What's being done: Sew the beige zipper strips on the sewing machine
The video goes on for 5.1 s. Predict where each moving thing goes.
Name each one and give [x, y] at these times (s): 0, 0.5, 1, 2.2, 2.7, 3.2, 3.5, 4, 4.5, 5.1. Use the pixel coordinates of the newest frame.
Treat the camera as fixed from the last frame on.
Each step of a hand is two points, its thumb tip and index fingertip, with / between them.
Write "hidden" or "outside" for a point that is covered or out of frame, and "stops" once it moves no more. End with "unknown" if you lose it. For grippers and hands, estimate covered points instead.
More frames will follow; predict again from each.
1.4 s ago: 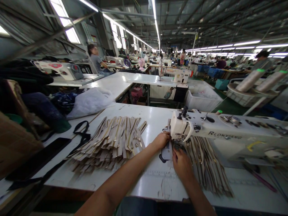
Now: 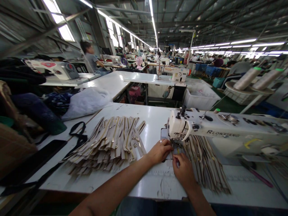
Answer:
beige zipper strip: [171, 145] [171, 144] [171, 144] [168, 139] [165, 136] [161, 147] [181, 167] [173, 168] [175, 175] [174, 170]
left hand: [171, 151]/[175, 151] [171, 152]/[174, 152] [170, 152]/[175, 151] [170, 150]/[172, 142] [164, 152]/[168, 145] [170, 167]/[167, 168] [178, 143]/[174, 138] [169, 146]/[172, 146] [171, 150]/[175, 147] [170, 150]/[174, 150]
right hand: [176, 158]/[173, 157] [176, 159]/[173, 157] [176, 158]/[172, 157] [174, 154]/[170, 150] [174, 153]/[171, 150] [174, 153]/[171, 150] [177, 152]/[173, 148] [172, 151]/[169, 152] [175, 151]/[171, 149] [175, 151]/[171, 149]

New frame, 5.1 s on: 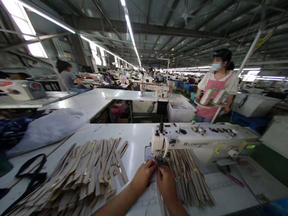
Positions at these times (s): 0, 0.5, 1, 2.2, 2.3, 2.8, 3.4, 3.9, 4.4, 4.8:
beige zipper strip: [160, 195] [159, 195] [160, 195] [162, 202] [162, 203] [162, 202] [162, 203] stops
left hand: [155, 171]/[159, 169] [155, 172]/[159, 169] [156, 171]/[158, 169] [157, 170]/[158, 169] [157, 169]/[158, 168] stops

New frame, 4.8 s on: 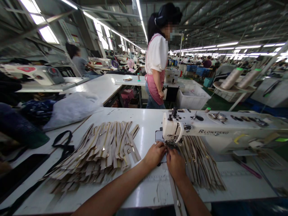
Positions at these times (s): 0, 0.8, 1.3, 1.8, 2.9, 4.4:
beige zipper strip: [172, 181] [171, 180] [171, 181] [171, 181] [172, 181] [166, 162]

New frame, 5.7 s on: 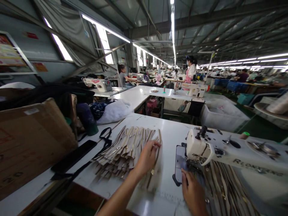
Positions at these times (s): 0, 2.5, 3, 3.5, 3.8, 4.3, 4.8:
beige zipper strip: hidden [171, 183] [176, 183] [174, 176] [177, 163] [176, 165] [175, 167]
left hand: [157, 145]/[160, 146] [178, 191]/[182, 193] [177, 177]/[179, 186] [175, 151]/[176, 157] [175, 145]/[175, 148] [176, 150]/[174, 153] [173, 149]/[172, 154]

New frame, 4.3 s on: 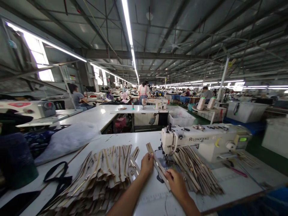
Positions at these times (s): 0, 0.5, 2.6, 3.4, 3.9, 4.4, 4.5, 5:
beige zipper strip: [158, 166] [158, 168] [163, 166] [165, 166] [165, 167] [165, 164] stops
left hand: [155, 153]/[154, 157] [153, 154]/[153, 159] [164, 166]/[164, 166] [164, 165]/[168, 164] [165, 165]/[166, 166] [163, 161]/[164, 163] [164, 160]/[165, 162] [165, 158]/[167, 161]
right hand: [166, 171]/[165, 176] [165, 173]/[163, 174] [170, 172]/[168, 173] [173, 174]/[170, 172] [175, 177]/[169, 173] [173, 171]/[168, 168] [173, 172]/[168, 169] [173, 170]/[169, 166]

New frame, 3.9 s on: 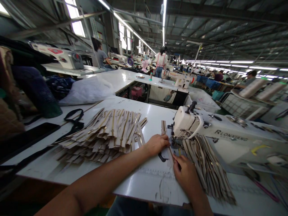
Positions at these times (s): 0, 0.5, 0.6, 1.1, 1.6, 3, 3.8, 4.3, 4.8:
beige zipper strip: [169, 148] [169, 144] [170, 145] [171, 145] [171, 145] [173, 144] [173, 144] [173, 141] [173, 139]
left hand: [169, 146]/[170, 146] [168, 141]/[169, 143] [170, 141]/[170, 143] [171, 139]/[172, 142] [171, 139]/[171, 142] [173, 156]/[177, 151] [173, 156]/[177, 155] [173, 151]/[174, 151] [172, 151]/[174, 143]
right hand: [177, 161]/[172, 155] [176, 155]/[172, 150] [176, 155]/[172, 150] [176, 154]/[173, 148] [176, 153]/[173, 148] [177, 158]/[175, 155] [177, 161]/[175, 162] [176, 159]/[174, 155] [175, 156]/[174, 148]

